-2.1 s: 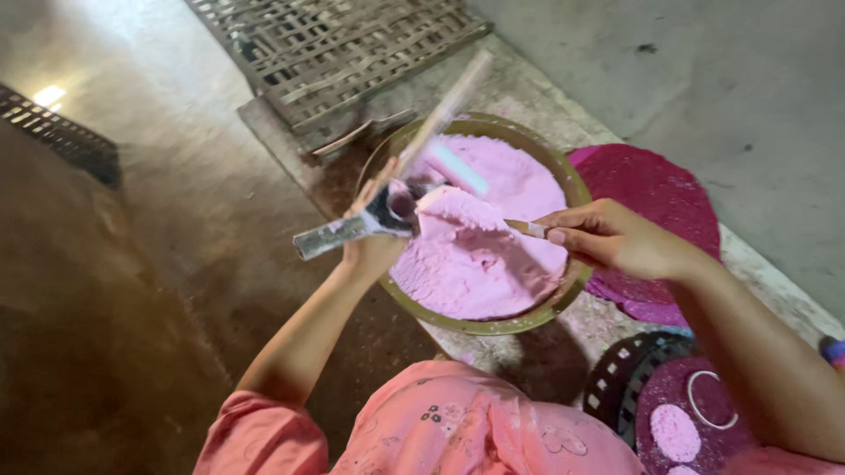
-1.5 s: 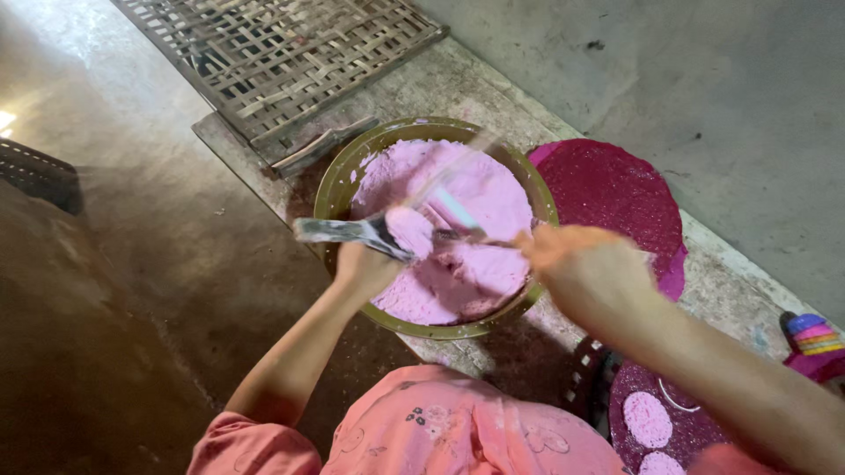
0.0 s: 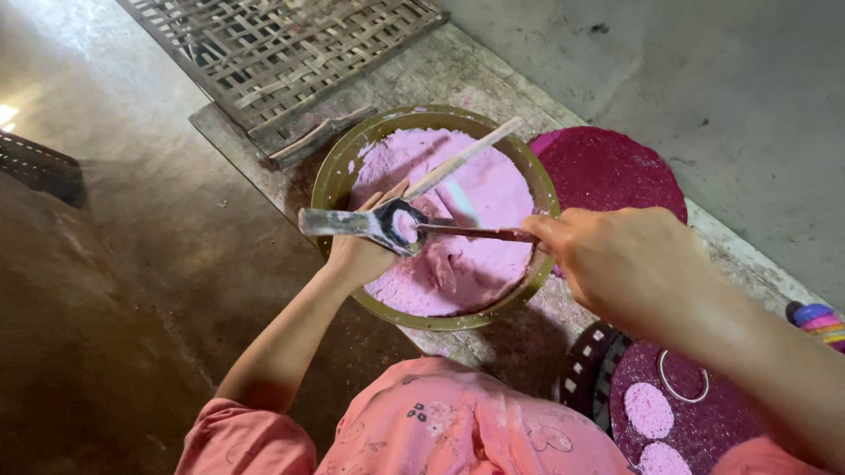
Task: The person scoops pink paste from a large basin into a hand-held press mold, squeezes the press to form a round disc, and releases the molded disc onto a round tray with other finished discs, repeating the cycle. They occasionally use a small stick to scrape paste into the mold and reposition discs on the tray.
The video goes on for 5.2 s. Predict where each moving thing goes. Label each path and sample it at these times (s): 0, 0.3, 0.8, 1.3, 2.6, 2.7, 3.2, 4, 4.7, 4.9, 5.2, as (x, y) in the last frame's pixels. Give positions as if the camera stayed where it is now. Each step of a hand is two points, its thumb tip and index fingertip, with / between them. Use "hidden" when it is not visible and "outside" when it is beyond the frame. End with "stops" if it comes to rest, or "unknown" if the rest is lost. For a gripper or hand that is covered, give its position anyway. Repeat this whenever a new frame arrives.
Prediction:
wooden press mold with brass nozzle: (400, 226) (415, 233) (307, 203) (381, 225) (386, 205) (377, 191) (340, 156) (577, 355) (770, 470) outside outside
small scraping knife: (502, 234) (455, 243) (420, 281) (505, 285) (434, 233) (429, 246) (435, 254) (418, 276) (401, 297) stops
dark woven tray with purple mesh liner: (693, 409) (693, 409) (693, 409) (693, 409) (693, 409) (693, 409) (693, 409) (693, 409) (693, 409) (786, 451) (772, 437)
left hand: (418, 236)/(415, 203) (423, 245)/(416, 196) (338, 201)/(304, 159) (405, 237)/(378, 180) (399, 221)/(377, 169) (387, 199)/(371, 160) (360, 164)/(313, 126) (557, 372)/(551, 343) (674, 337)/(690, 306) (625, 330)/(634, 308) (590, 397)/(599, 348)
right hand: (569, 257)/(528, 231) (488, 261)/(463, 237) (465, 304)/(431, 274) (543, 306)/(514, 291) (451, 256)/(440, 217) (455, 269)/(440, 234) (454, 273)/(433, 247) (649, 415)/(714, 409) outside outside outside

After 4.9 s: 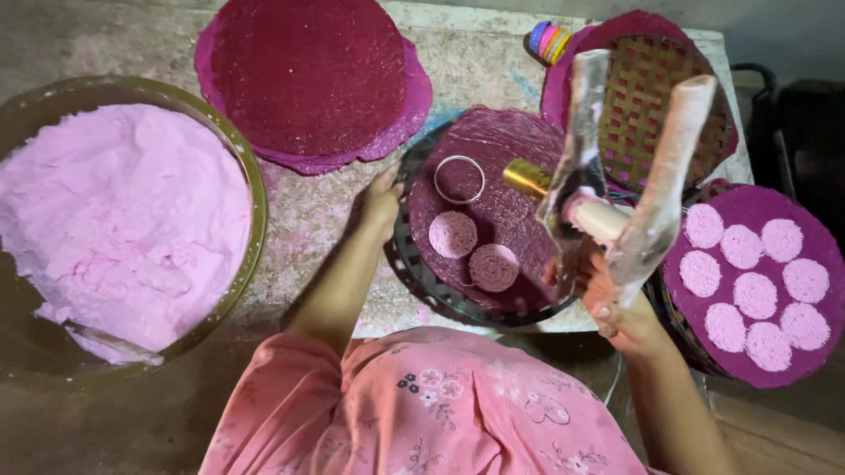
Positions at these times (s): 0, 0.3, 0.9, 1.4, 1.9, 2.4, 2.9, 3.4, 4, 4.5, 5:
wooden press mold with brass nozzle: (591, 215) (613, 220) (555, 219) (499, 221) (456, 201) (475, 193) (466, 204) (467, 187) (567, 195) (636, 199) (609, 190)
thin white ring: (458, 179) (458, 179) (443, 234) (447, 233) (447, 233) (447, 233) (447, 233) (447, 233) (448, 234) (444, 161) (439, 202)
dark woven tray with purple mesh liner: (495, 214) (479, 214) (483, 200) (483, 200) (483, 200) (483, 200) (483, 200) (483, 200) (483, 200) (503, 201) (500, 204)
left hand: (411, 171)/(410, 143) (414, 255)/(387, 212) (446, 243)/(435, 200) (404, 177)/(416, 148) (344, 153)/(365, 142) (372, 139)/(395, 130) (376, 142)/(389, 141) (378, 122)/(394, 123) (450, 270)/(450, 191) (408, 169)/(393, 128) (435, 232)/(441, 225)
right hand: (600, 311)/(569, 242) (607, 307)/(580, 250) (592, 294)/(545, 257) (578, 227)/(544, 254) (508, 213)/(528, 268) (519, 209)/(534, 241) (510, 215)/(526, 261) (508, 208)/(519, 236) (606, 258)/(553, 242) (673, 262)/(614, 224) (645, 248)/(590, 216)

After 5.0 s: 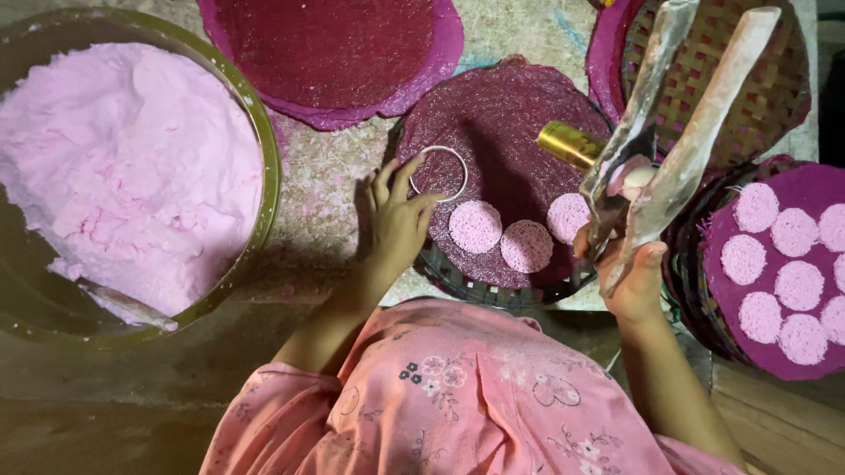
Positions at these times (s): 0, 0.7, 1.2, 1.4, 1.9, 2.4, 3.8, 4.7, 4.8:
wooden press mold with brass nozzle: (634, 178) (470, 152) (457, 156) (455, 140) (451, 148) (448, 127) (414, 346) outside outside
small scraping knife: (129, 305) (129, 305) (129, 305) (129, 305) (129, 305) (129, 305) (129, 305) (55, 283) (48, 280)
left hand: (432, 206)/(439, 200) (321, 80)/(367, 100) (339, 95)/(363, 113) (335, 67)/(360, 91) (335, 85)/(358, 104) (323, 47)/(351, 70) (415, 381)/(472, 308) (23, 338)/(57, 320) outside
right hand: (666, 254)/(607, 205) (518, 162)/(531, 209) (495, 164)/(526, 199) (491, 152)/(518, 167) (486, 156)/(516, 186) (483, 140)/(500, 153) (494, 345)/(506, 268) (2, 159)/outside (34, 247)/outside

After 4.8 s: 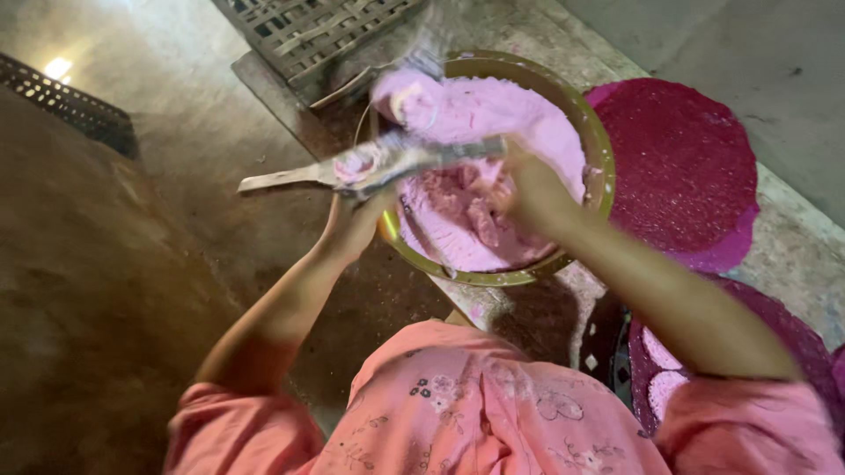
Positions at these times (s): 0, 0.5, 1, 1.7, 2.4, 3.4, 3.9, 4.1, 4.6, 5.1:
wooden press mold with brass nozzle: (376, 152) (353, 156) (355, 153) (468, 182) (424, 137) (444, 189) (471, 201) (439, 190) (414, 158) (440, 149)
small scraping knife: (424, 202) (408, 179) (440, 205) (538, 174) (491, 209) (525, 196) (600, 209) (549, 184) (519, 172) (518, 179)
left hand: (396, 187)/(397, 170) (383, 160)/(357, 132) (384, 157)/(354, 129) (476, 193)/(484, 155) (440, 146)/(438, 106) (470, 208)/(474, 192) (495, 232)/(492, 203) (461, 206)/(461, 177) (447, 165)/(444, 148) (454, 168)/(445, 133)
right hand: (469, 188)/(479, 145) (421, 160)/(441, 175) (477, 212)/(453, 205) (581, 190)/(560, 180) (522, 242)/(505, 205) (572, 216)/(561, 205) (521, 223)/(519, 213) (598, 208)/(583, 195) (571, 212)/(561, 180) (521, 198)/(507, 157)

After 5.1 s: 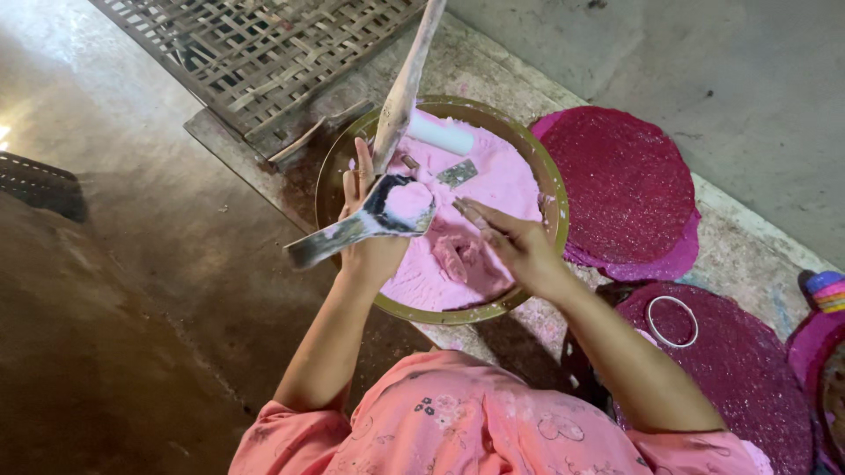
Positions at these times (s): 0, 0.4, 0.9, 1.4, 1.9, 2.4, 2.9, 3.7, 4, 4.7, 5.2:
wooden press mold with brass nozzle: (399, 195) (326, 152) (559, 285) (680, 388) (837, 468) outside (773, 449) (685, 378) (680, 383) (666, 376) (686, 368)
small scraping knife: (475, 218) (447, 240) (422, 241) (396, 243) stops
thin white ring: (672, 322) (672, 322) (672, 322) (672, 322) (672, 322) (672, 322) (630, 381) (637, 383) stops
dark woven tray with purple mesh liner: (700, 376) (700, 376) (700, 376) (700, 376) (664, 387) (669, 389) (680, 394) stops
left hand: (414, 211)/(402, 180) (355, 168)/(339, 132) (529, 314)/(538, 273) (670, 423)/(692, 396) (662, 292)/(657, 281) (589, 386)/(591, 341) (606, 403)/(627, 384) (614, 266)/(640, 268) (610, 278)/(635, 281) (621, 262)/(636, 277) (641, 259)/(654, 269)
right hand: (480, 234)/(462, 198) (458, 258)/(430, 240) (721, 280)/(721, 186) (715, 448)/(786, 400) outside outside outside/(731, 470) (733, 418)/(700, 467) (728, 420)/outside (707, 411)/(682, 455) (720, 406)/(690, 420)

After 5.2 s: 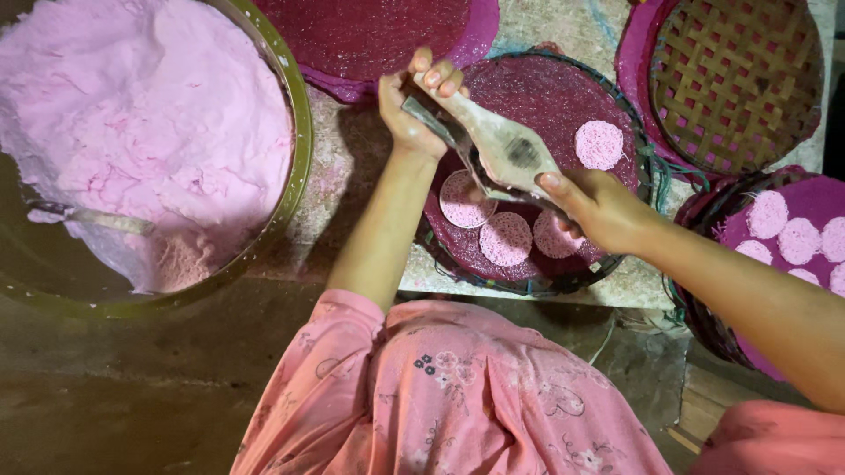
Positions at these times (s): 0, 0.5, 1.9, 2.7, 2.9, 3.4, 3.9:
wooden press mold with brass nozzle: (502, 158) (580, 182) (542, 133) (514, 90) (495, 86) (508, 81) (497, 84)
thin white ring: (467, 199) (472, 199) (482, 133) stops
left hand: (399, 53)/(417, 58) (465, 188)/(487, 166) outside outside/(425, 22) outside/(406, 6) outside/(419, 6) outside
right hand: (544, 179)/(536, 200) (643, 249)/(587, 209) (592, 149)/(566, 192) (550, 104)/(568, 130) (526, 100)/(537, 121) (545, 91)/(550, 118) (533, 103)/(534, 126)

